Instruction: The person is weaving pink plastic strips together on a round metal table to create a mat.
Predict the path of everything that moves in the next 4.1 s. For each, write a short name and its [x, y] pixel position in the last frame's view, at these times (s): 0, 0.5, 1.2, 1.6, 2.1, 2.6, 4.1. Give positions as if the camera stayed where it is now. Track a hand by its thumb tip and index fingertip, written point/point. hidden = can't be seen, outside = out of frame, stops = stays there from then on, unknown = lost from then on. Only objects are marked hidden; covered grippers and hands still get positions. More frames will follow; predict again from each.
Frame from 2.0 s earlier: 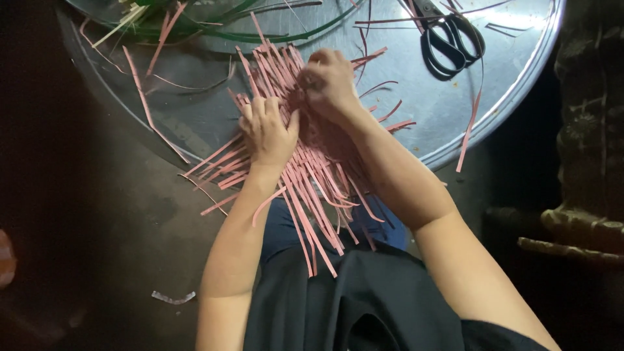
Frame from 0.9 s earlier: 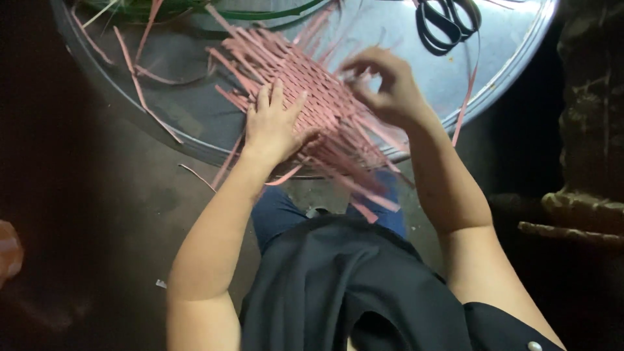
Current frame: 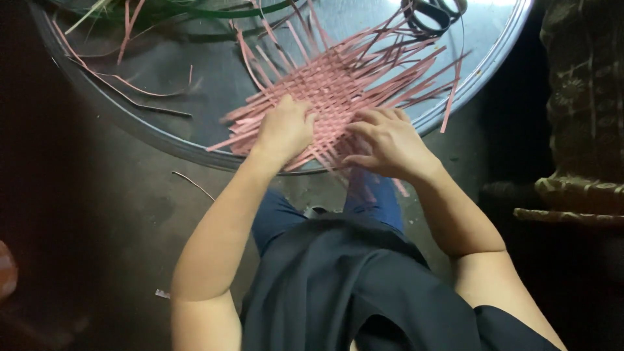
pink woven plastic strip mat: [324, 105] [331, 112] [354, 136] [300, 108] stops
left hand: [315, 117]/[310, 111] [287, 98]/[269, 88] [292, 147]/[284, 144] [251, 161]/[243, 154] [290, 90]/[281, 81] [288, 91]/[274, 79] [265, 80]/[260, 73]
right hand: [343, 166]/[345, 130] [425, 151]/[415, 145] [413, 160]/[415, 158] [347, 77]/[345, 78] [333, 72]/[344, 35] [303, 85]/[299, 73] [301, 78]/[300, 68]

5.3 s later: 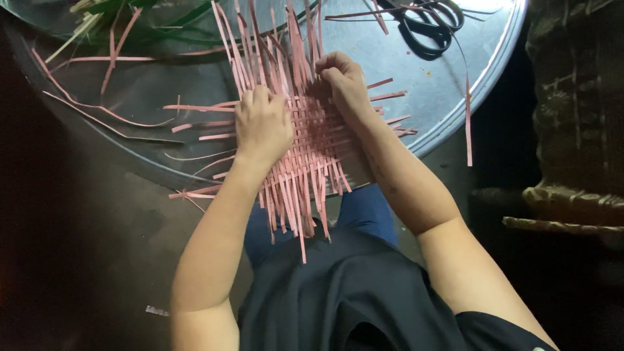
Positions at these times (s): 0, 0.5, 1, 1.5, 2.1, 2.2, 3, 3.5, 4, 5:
left hand: [284, 111]/[281, 104] [298, 117]/[282, 104] [287, 108]/[281, 104] [288, 112]/[280, 106] [293, 118]/[292, 104] [297, 114]/[293, 105] [302, 108]/[291, 105] [302, 111]/[292, 108] [302, 109]/[293, 108] [263, 115]/[251, 108]
right hand: [325, 75]/[317, 70] [303, 107]/[298, 100] [303, 106]/[300, 100] [309, 102]/[302, 91] [316, 111]/[317, 100] [315, 111]/[314, 103] [314, 112]/[314, 104] [312, 111]/[314, 104] [331, 104]/[328, 101] [300, 110]/[294, 105]

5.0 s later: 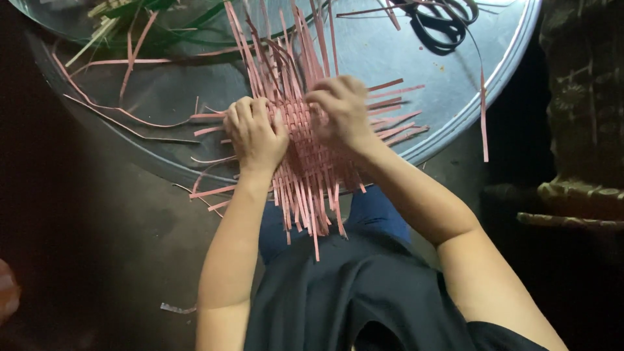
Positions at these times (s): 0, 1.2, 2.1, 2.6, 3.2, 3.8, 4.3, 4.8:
left hand: [277, 114]/[265, 107] [261, 116]/[257, 106] [256, 117]/[250, 112] [257, 119]/[251, 115] [264, 114]/[265, 111] [272, 114]/[264, 110] stops
right hand: [314, 108]/[308, 104] [288, 119]/[286, 106] [276, 117]/[272, 105] [275, 116]/[272, 107] [291, 111]/[287, 103] [290, 112]/[289, 102] [288, 110]/[287, 106] [296, 112]/[292, 99]

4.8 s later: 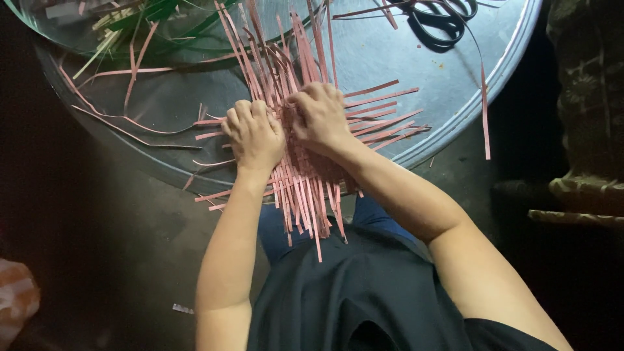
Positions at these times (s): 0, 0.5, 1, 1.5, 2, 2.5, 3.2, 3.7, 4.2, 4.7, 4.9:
left hand: [272, 120]/[263, 118] [289, 113]/[284, 110] [291, 114]/[283, 112] [292, 115]/[282, 112] [291, 116]/[283, 113] [305, 112]/[302, 106] [308, 111]/[301, 109] [309, 113]/[301, 110] [259, 131]/[257, 136] [321, 200]/[317, 177] [300, 200]/[305, 175]
right hand: [295, 117]/[290, 104] [298, 122]/[306, 106] [299, 122]/[309, 106] [300, 120]/[311, 104] [321, 122]/[327, 100] [319, 124]/[324, 104] [320, 116]/[324, 104] [320, 116]/[324, 108] [326, 105]/[330, 94] [331, 103]/[327, 95] [339, 133]/[338, 117]

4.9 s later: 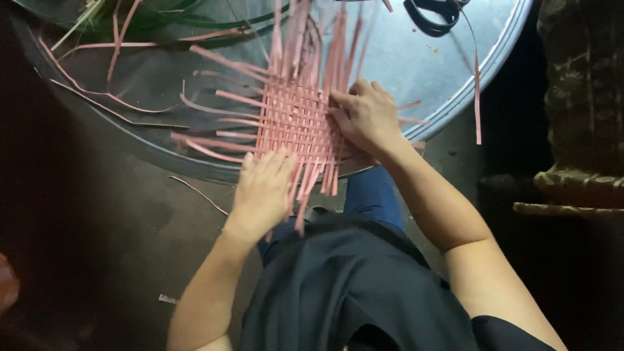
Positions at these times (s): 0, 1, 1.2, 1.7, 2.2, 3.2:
pink woven plastic strip mat: [302, 125] [291, 130] [296, 130] [299, 106] [305, 105] [295, 105]
left hand: [291, 182]/[296, 156] [317, 171]/[290, 140] [320, 175]/[298, 135] [308, 142]/[301, 105] [324, 94]/[316, 64] [325, 87]/[321, 64]
right hand: [331, 114]/[331, 98] [318, 159]/[330, 143] [319, 159]/[303, 102] [306, 138]/[311, 76] [308, 142]/[319, 76] [187, 116]/[193, 120]

